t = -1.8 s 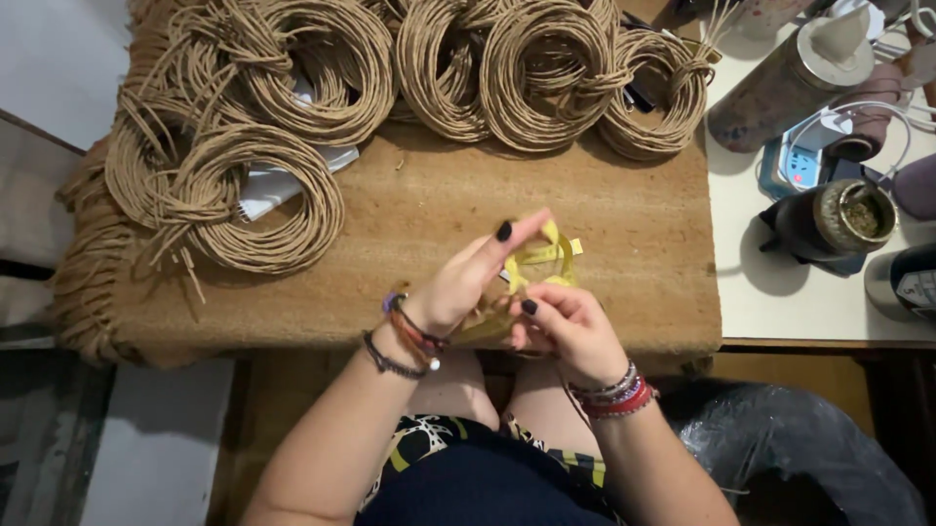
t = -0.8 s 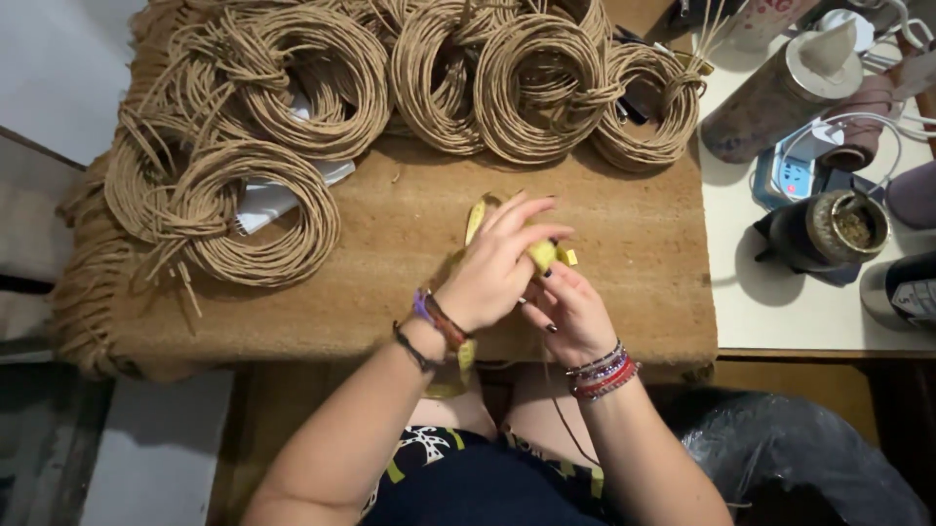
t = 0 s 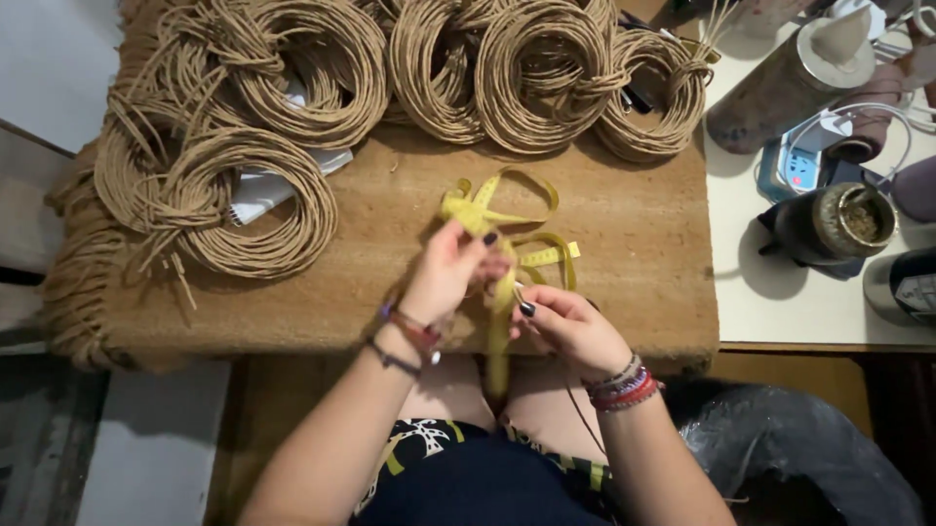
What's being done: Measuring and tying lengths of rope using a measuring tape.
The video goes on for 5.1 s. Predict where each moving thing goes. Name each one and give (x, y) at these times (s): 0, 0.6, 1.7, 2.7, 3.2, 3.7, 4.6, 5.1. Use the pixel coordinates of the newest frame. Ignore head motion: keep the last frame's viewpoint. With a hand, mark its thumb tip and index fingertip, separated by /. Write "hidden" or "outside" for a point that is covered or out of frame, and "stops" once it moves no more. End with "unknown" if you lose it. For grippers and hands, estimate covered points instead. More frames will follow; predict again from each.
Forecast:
yellow measuring tape: (500, 234) (488, 214) (482, 238) stops
length of tan rope: (524, 300) (532, 295) (510, 449) (537, 474) (512, 471) (521, 460) (499, 411) (521, 422)
left hand: (488, 236)/(487, 222) (475, 246)/(472, 243) (438, 406)/(424, 359) (509, 486)/(504, 475) (496, 496)/(494, 408) (467, 469)/(464, 461) (503, 430)/(511, 463) (529, 487)/(535, 437)
right hand: (521, 305)/(511, 311) (531, 312)/(520, 310) (611, 463)/(603, 457) (571, 475)/(570, 480) (558, 474)/(556, 475) (597, 466)/(592, 470) (518, 445)/(505, 384) (551, 437)/(541, 442)

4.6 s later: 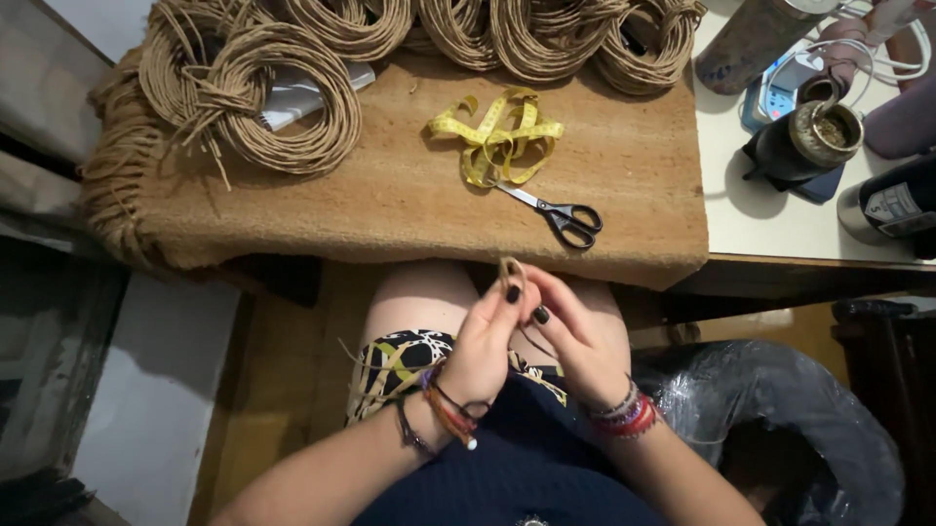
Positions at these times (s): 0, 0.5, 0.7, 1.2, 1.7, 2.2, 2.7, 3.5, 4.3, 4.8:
length of tan rope: (512, 278) (527, 316) (543, 363) (505, 318) (518, 305) (528, 334) (548, 356) (500, 262) (514, 313) (531, 336)
left hand: (516, 288)/(523, 321) (542, 324)/(552, 255) (539, 367)/(558, 298) (387, 319)/(398, 277) (411, 305)/(410, 308) (492, 338)/(493, 336) (539, 352)/(550, 294) (520, 277)/(531, 295) (503, 320)/(480, 317) (496, 372)/(500, 288)
right hand: (529, 309)/(517, 261) (555, 326)/(545, 336) (533, 340)/(546, 351) (644, 349)/(649, 353) (644, 329)/(633, 329) (579, 340)/(567, 332) (541, 348)/(543, 349) (543, 279)/(504, 262) (598, 327)/(590, 327) (614, 335)/(601, 338)

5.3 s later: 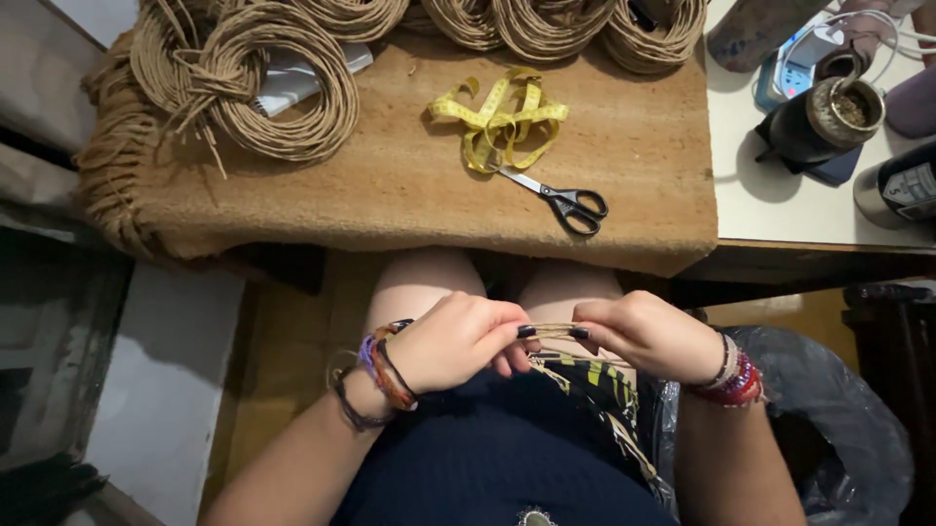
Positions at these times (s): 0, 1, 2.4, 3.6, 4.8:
length of tan rope: (550, 332) (527, 323) (498, 259) (542, 318) (538, 331)
left hand: (520, 329)/(529, 353) (513, 340)/(506, 330) (479, 211)/(502, 234) (520, 329)/(503, 334) (539, 340)/(543, 282)
right hand: (578, 324)/(586, 346) (543, 326)/(555, 338) (543, 314)/(519, 294) (582, 329)/(600, 331) (538, 332)/(550, 325)

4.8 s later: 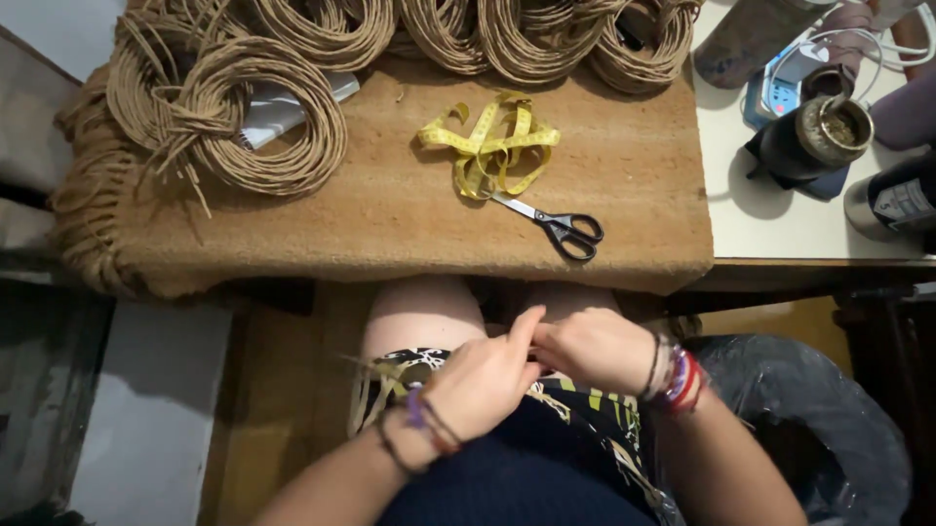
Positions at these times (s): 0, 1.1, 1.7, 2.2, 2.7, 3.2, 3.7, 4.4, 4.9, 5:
black-handled scissors: (551, 222) (518, 335) (562, 314) (570, 203) stops
length of tan rope: (535, 358) (487, 328) (489, 332) (472, 312) (367, 310) (316, 328) (348, 286) (348, 330) (386, 316) (395, 308)
left hand: (537, 369)/(539, 308) (457, 333)/(470, 353) (477, 334)/(504, 299) (452, 316)/(477, 291) (334, 332)/(354, 297) (292, 349)/(301, 331) (300, 346)/(295, 319) (314, 324)/(351, 301) (351, 291)/(384, 304) (347, 271)/(365, 281)
right hand: (535, 358)/(547, 351) (515, 397)/(509, 363) (534, 332)/(540, 303) (515, 314)/(509, 331) (441, 324)/(442, 346) (361, 319)/(350, 323) (334, 325)/(326, 318) (365, 344)/(384, 369) (409, 345)/(386, 306) (434, 329)/(419, 341)

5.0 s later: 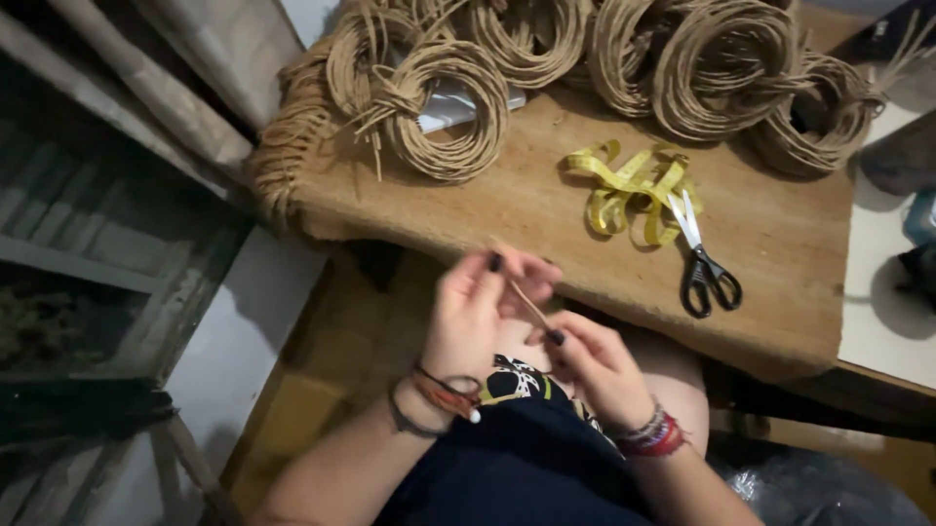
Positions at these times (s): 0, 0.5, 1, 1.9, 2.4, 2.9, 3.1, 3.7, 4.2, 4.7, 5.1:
length of tan rope: (529, 305) (587, 318) (623, 363) (627, 353) (645, 377) (633, 361) (616, 363) (614, 350) (600, 329) (640, 395) (586, 337)
left hand: (504, 260)/(519, 273) (491, 276)/(429, 214) (582, 367)/(586, 360) (504, 319)/(513, 318) (623, 382)/(607, 381) (599, 375)/(593, 377) (576, 368)/(572, 370) (570, 352)/(560, 362) (442, 278)/(441, 278) (615, 393)/(614, 391) (422, 284)/(413, 296)
right hand: (555, 336)/(532, 344) (718, 399)/(705, 401) (727, 404)/(716, 403) (775, 413)/(765, 414) (670, 382)/(663, 359) (669, 355)/(638, 352) (656, 377)/(626, 355) (694, 377)/(679, 347) (775, 412)/(761, 403) (671, 404)/(665, 401) (765, 426)/(756, 425)

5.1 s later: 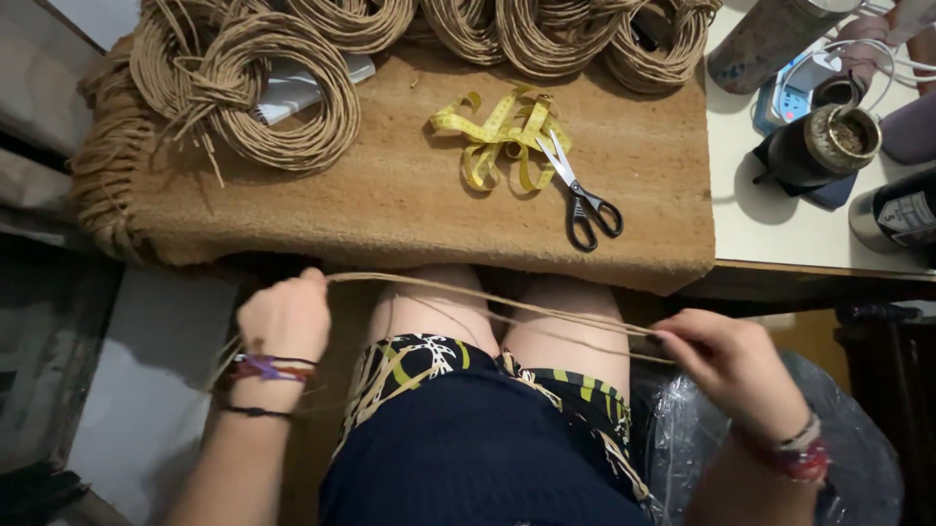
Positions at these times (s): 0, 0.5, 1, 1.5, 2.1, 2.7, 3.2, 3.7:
length of tan rope: (490, 298) (524, 294) (557, 347) (520, 297) (519, 290) (517, 285) (555, 297) (517, 310)
left hand: (317, 285)/(313, 300) (410, 300)/(405, 299) (562, 378)/(563, 320) (419, 322)/(418, 267) (410, 306)/(404, 271) (405, 311)/(413, 312) (489, 333)/(493, 337) (470, 320)/(465, 324)
right hand: (661, 340)/(655, 340) (657, 319)/(652, 318) (559, 349)/(553, 339) (650, 341)/(650, 339) (651, 334)/(651, 332) (642, 328)/(639, 324) (634, 303)/(631, 305) (579, 316)/(553, 306)

